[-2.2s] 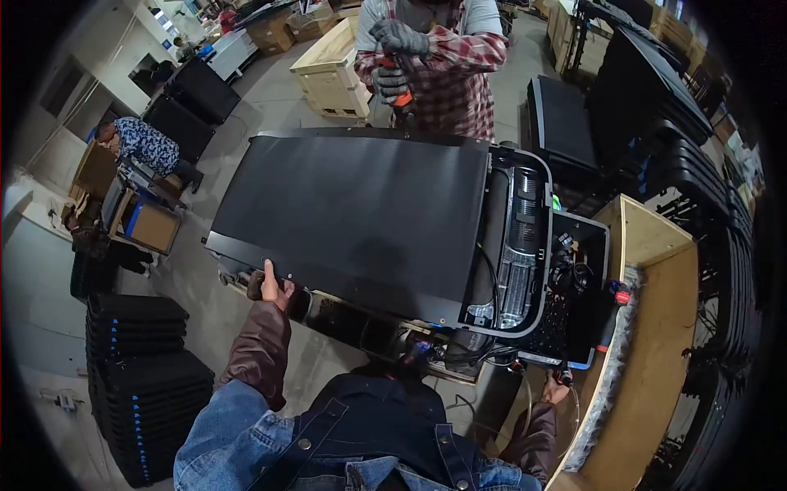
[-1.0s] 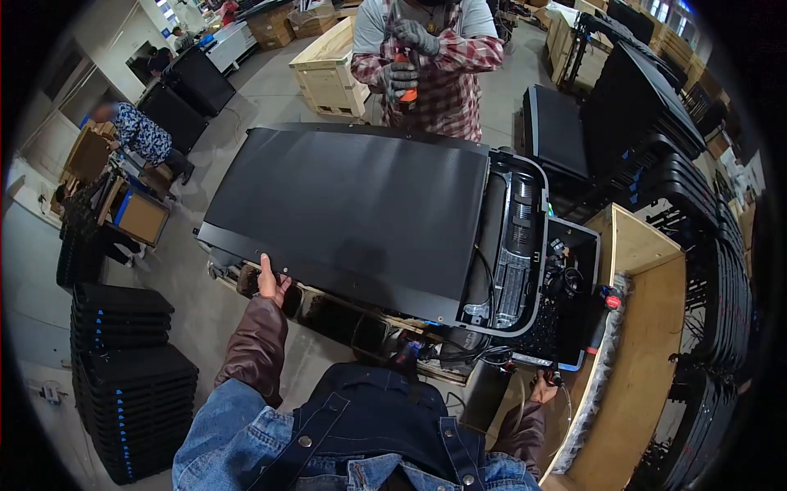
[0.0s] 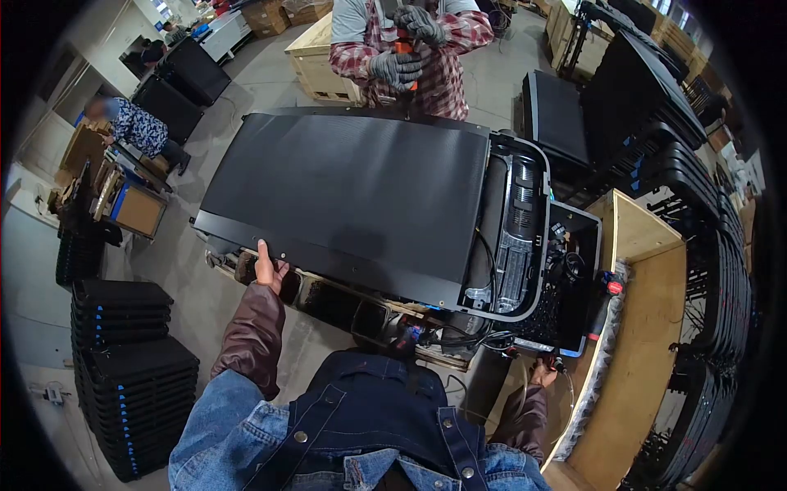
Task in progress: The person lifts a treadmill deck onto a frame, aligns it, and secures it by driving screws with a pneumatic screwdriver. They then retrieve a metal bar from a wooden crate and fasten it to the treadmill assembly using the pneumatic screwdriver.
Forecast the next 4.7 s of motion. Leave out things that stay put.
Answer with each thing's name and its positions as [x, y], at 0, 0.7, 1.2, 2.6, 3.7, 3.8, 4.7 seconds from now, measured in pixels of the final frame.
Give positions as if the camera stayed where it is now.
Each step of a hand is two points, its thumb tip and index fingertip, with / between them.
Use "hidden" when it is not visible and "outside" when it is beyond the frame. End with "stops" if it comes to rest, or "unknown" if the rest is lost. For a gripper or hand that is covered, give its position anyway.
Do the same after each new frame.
orange pneumatic screwdriver: [550, 365] [550, 364] [550, 364] [569, 377] [365, 375] [358, 372] [313, 329]
handful of small black screws: hidden hidden hidden hidden hidden [324, 303] [304, 302]
left hand: [260, 241]/[275, 245] [260, 241]/[275, 245] [260, 241]/[274, 246] [264, 244]/[281, 249] [326, 303]/[331, 297] [323, 301]/[329, 295] [301, 295]/[308, 297]
right hand: [539, 356]/[548, 356] [539, 356]/[545, 356] [540, 355]/[546, 357] [561, 369]/[567, 369] [349, 376]/[404, 349] [342, 372]/[395, 347] [300, 325]/[343, 294]

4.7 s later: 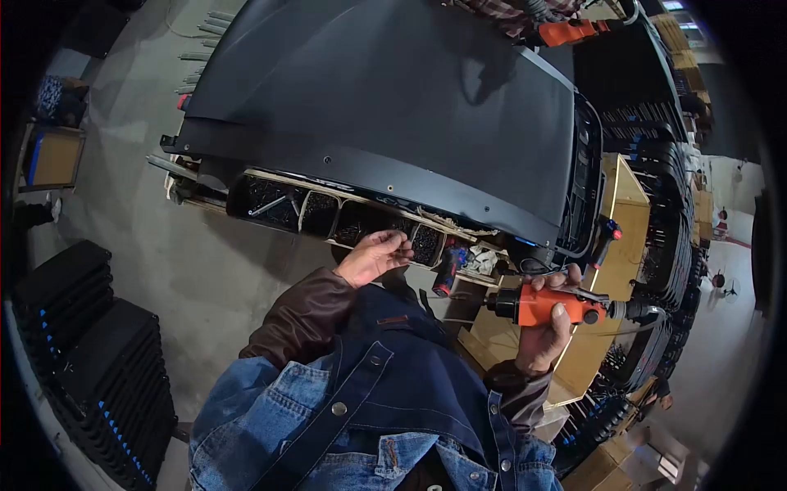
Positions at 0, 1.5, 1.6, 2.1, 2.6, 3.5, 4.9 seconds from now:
orange pneumatic screwdriver: [556, 307] [621, 284] [621, 279] [615, 265] [607, 258] [616, 279] [625, 271]
handful of small black screws: [401, 245] [548, 260] [548, 259] [547, 255] [524, 265] [518, 265] [537, 258]
left hand: [397, 237]/[404, 238] [548, 240]/[552, 250] [548, 238]/[551, 249] [547, 236]/[548, 252] [524, 258]/[522, 275] [521, 264]/[522, 273] [533, 253]/[537, 253]
right hand: [559, 309]/[572, 266] [605, 280]/[621, 262] [603, 274]/[621, 256] [597, 255]/[618, 242] [583, 251]/[601, 237] [607, 272]/[622, 260] [616, 269]/[629, 248]

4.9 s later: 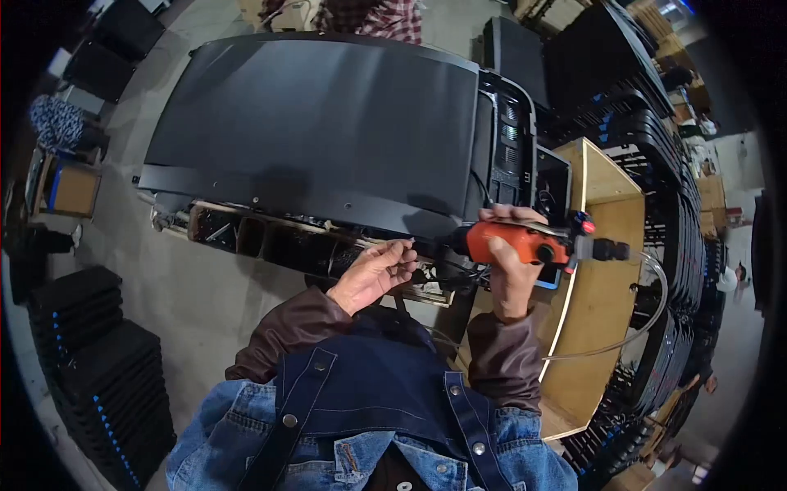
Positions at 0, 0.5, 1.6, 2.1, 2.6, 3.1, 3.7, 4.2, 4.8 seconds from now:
orange pneumatic screwdriver: [516, 243] [451, 240] [204, 182] [209, 179] [223, 180] [196, 161] [126, 165] [103, 170] [98, 166]
handful of small black screws: [407, 250] [349, 239] [251, 228] [248, 234] [253, 236] [211, 218] [156, 196] [146, 187] hidden
left hand: [396, 244]/[409, 246] [334, 230]/[349, 233] [241, 230]/[258, 218] [239, 239]/[254, 226] [248, 244]/[258, 230] [199, 218]/[211, 215] [149, 197]/[159, 196] [144, 184]/[147, 187] [148, 217]/[153, 214]
right hand: [494, 241]/[518, 210] [444, 236]/[465, 203] [199, 193]/[194, 168] [202, 189]/[201, 162] [211, 193]/[208, 172] [189, 166]/[204, 125] [122, 174]/[130, 140] [103, 181]/[105, 158] [99, 180]/[98, 158]

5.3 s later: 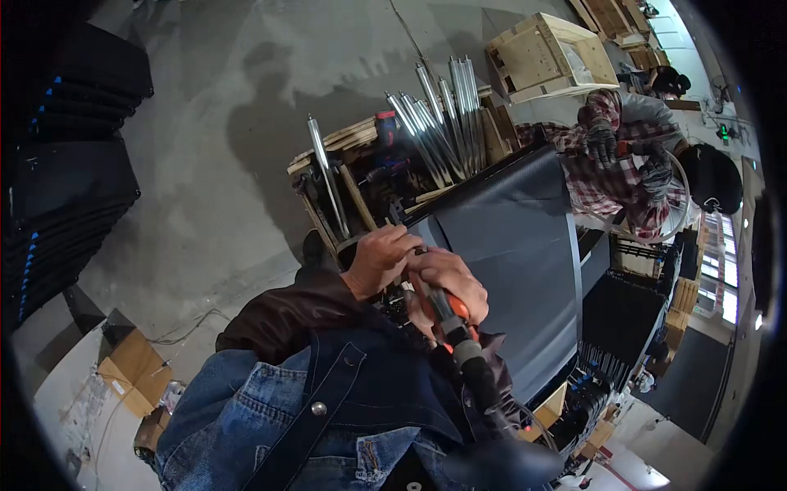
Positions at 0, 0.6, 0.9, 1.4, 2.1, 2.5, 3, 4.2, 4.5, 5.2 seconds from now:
orange pneumatic screwdriver: [445, 307] [487, 305] [490, 316] [504, 291] [497, 199] [478, 159] [476, 150] [472, 478] outside [480, 439]
left hand: [412, 252]/[417, 244] [415, 251]/[416, 248] [414, 253]/[417, 247] [421, 256]/[421, 242] [532, 232]/[508, 190] [508, 188]/[483, 147] [511, 184]/[486, 142] [390, 323]/[387, 317] [379, 358]/[372, 358] [384, 393]/[376, 387]
right hand: [404, 292]/[423, 274] [442, 298]/[461, 274] [446, 305]/[461, 275] [467, 276]/[496, 248] [428, 186]/[459, 165] [410, 156]/[439, 138] [415, 146]/[444, 129] [462, 469]/[467, 469] outside/[497, 490] [477, 432]/[480, 435]

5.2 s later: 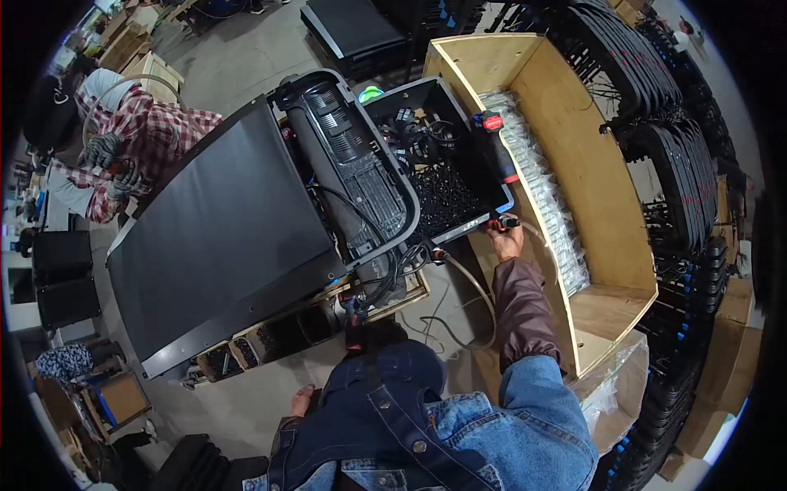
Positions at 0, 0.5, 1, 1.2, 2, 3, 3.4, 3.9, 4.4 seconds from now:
metal roller bar with black pulley: hidden hidden hidden hidden [471, 121] [616, 207] [600, 293] [529, 305] [414, 272]
clear plastic wrap: hidden hidden hidden hidden [483, 76] [618, 203] [663, 384] hidden hidden
left hand: [315, 387]/[315, 388] [350, 285]/[356, 283] [497, 100]/[494, 100] [502, 94]/[496, 89] [493, 95]/[485, 90] [606, 219]/[596, 220] [609, 289]/[598, 294] [541, 315]/[545, 280] [415, 263]/[407, 250]
right hand: [488, 227]/[501, 219] [492, 302]/[468, 324] [532, 206]/[515, 213] [514, 107]/[508, 112] [474, 110]/[473, 116] [645, 198]/[637, 203] [651, 399]/[652, 401] [552, 195]/[545, 185] [438, 141]/[439, 140]

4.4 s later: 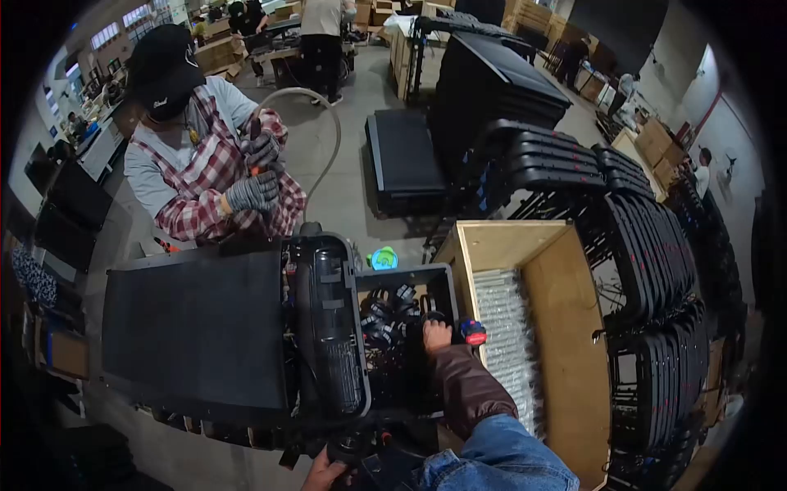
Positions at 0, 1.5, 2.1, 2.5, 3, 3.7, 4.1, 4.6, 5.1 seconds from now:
metal roller bar with black pulley: [342, 457] outside [261, 424] [302, 309] [304, 306] [305, 299] [304, 302] stops
black drive belt loop: [434, 319] [355, 477] [350, 388] [395, 292] stops
left hand: [344, 453]/[345, 437] [318, 490]/[335, 468] [341, 408]/[326, 382] [285, 368]/[263, 350] [287, 370]/[263, 350] [287, 359]/[266, 339] [286, 363]/[266, 344] stops
right hand: [426, 328]/[427, 326] [350, 490]/[365, 480] [332, 406]/[342, 377] [379, 290]/[382, 294] [379, 285]/[381, 286] [377, 290]/[383, 289] stops

